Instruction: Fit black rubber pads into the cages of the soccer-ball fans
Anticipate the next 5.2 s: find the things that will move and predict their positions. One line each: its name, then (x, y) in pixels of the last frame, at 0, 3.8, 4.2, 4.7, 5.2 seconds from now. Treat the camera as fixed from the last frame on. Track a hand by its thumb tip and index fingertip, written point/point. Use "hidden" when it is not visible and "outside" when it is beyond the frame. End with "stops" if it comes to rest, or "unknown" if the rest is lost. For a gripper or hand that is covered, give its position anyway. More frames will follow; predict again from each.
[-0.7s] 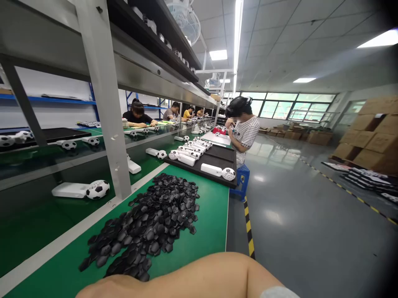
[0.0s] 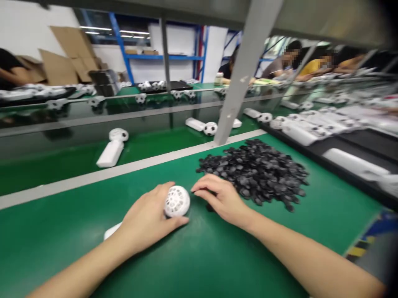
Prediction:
white soccer-ball fan: (174, 203) (178, 203) (178, 209) (178, 216) (181, 216)
black rubber pad: (192, 191) (174, 214) (172, 220) (170, 228) (170, 229)
black rubber pad: hidden (196, 188) (192, 211) (187, 228) (185, 229)
left hand: (182, 217)/(173, 186) (175, 202)/(183, 186) (188, 235)/(182, 191) (197, 243)/(189, 199) (193, 230)/(188, 203)
right hand: (196, 192)/(191, 194) (195, 188)/(194, 188) (195, 212)/(193, 213) (188, 230)/(191, 226) (187, 232)/(180, 201)

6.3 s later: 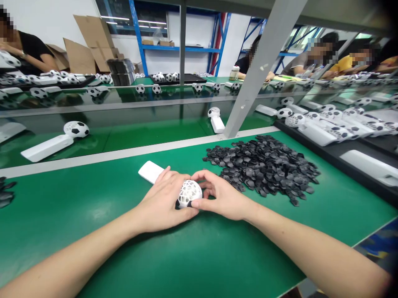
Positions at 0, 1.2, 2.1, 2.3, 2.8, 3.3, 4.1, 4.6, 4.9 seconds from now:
white soccer-ball fan: (188, 193) (183, 193) (183, 190) (183, 191) (184, 191) (180, 186) stops
black rubber pad: (189, 204) (176, 203) (176, 202) (176, 202) (174, 202) hidden hidden hidden hidden
black rubber pad: hidden (206, 172) (191, 201) (190, 201) (189, 202) (181, 197) (169, 195) (171, 196) hidden
black rubber pad: hidden hidden hidden hidden hidden (205, 163) (190, 190) (187, 195) (185, 194)
left hand: (197, 210)/(196, 187) (185, 214)/(198, 180) (195, 208)/(198, 182) (191, 206)/(196, 181) (190, 208)/(197, 182) (185, 200)/(189, 177) (177, 201)/(188, 182) (186, 199)/(189, 181) (184, 198)/(188, 181)
right hand: (193, 206)/(191, 184) (210, 179)/(206, 176) (192, 203)/(198, 201) (191, 204)/(198, 199) (205, 170)/(201, 166) (214, 170)/(205, 170) (195, 191)/(191, 193) (189, 193)/(189, 196) (186, 191)/(190, 193)

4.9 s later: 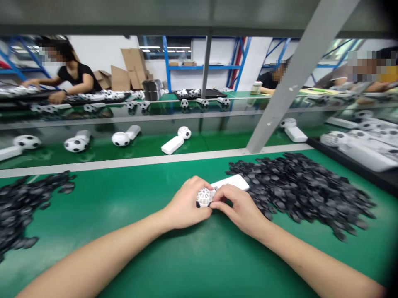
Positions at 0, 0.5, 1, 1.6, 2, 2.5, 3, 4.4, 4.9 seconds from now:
white soccer-ball fan: (206, 195) (166, 141) (250, 133) stops
white soccer-ball fan: (124, 137) (124, 137) (137, 136) (197, 188) (216, 189) (216, 189) stops
black rubber pad: hidden hidden hidden (236, 175) (232, 177) (213, 197) (212, 198) (201, 198) hidden
left hand: (209, 209)/(213, 192) (171, 146)/(164, 140) (146, 139)/(143, 134) (189, 201)/(194, 183) (218, 200)/(207, 179) (218, 203)/(212, 174) (211, 204)/(211, 174) (223, 207)/(212, 179) (220, 203)/(215, 184)
right hand: (211, 202)/(215, 205) (229, 185)/(228, 176) (241, 185)/(237, 178) (246, 183)/(238, 182) (236, 179)/(231, 180) (217, 198)/(219, 199) (229, 175)/(225, 166) (220, 200)/(220, 199) (215, 200)/(221, 195)

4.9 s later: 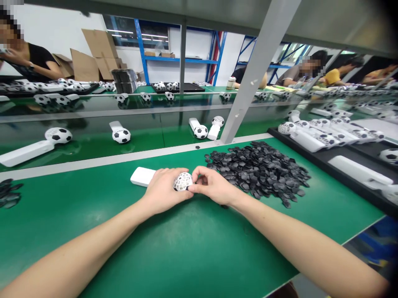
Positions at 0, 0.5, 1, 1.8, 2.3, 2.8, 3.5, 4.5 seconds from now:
black rubber pad: (188, 188) (188, 191) (178, 197) hidden hidden hidden hidden hidden
black rubber pad: (198, 147) (195, 146) (192, 176) (187, 191) (184, 195) (174, 200) (173, 198) hidden
black rubber pad: hidden hidden hidden hidden hidden (214, 160) (188, 192) (185, 191)
left hand: (193, 193)/(190, 176) (190, 194)/(189, 173) (186, 206)/(191, 179) (191, 197)/(194, 179) (187, 202)/(192, 186) (179, 205)/(190, 183) (182, 203)/(190, 181) (189, 193)/(190, 182)
right hand: (188, 191)/(194, 185) (194, 150)/(195, 151) (194, 176)/(192, 177) (185, 191)/(191, 184) (208, 160)/(207, 162) (216, 163)/(213, 161) (191, 194)/(190, 196) (188, 191)/(188, 192)

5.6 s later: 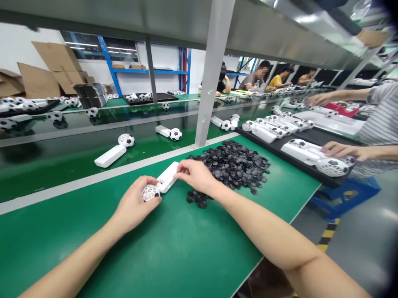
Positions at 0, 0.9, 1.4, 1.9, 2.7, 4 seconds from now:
white soccer-ball fan: (153, 191) (139, 192) (147, 196) (138, 194) (164, 204) (121, 167)
left hand: (158, 196)/(157, 186) (131, 210)/(143, 176) (145, 219)/(155, 186) (139, 216)/(148, 185) (156, 236)/(167, 190) (122, 173)/(124, 159)
right hand: (174, 178)/(177, 176) (193, 171)/(192, 172) (189, 175)/(187, 174) (188, 178)/(188, 175) (184, 179)/(182, 181) (180, 184)/(178, 188)

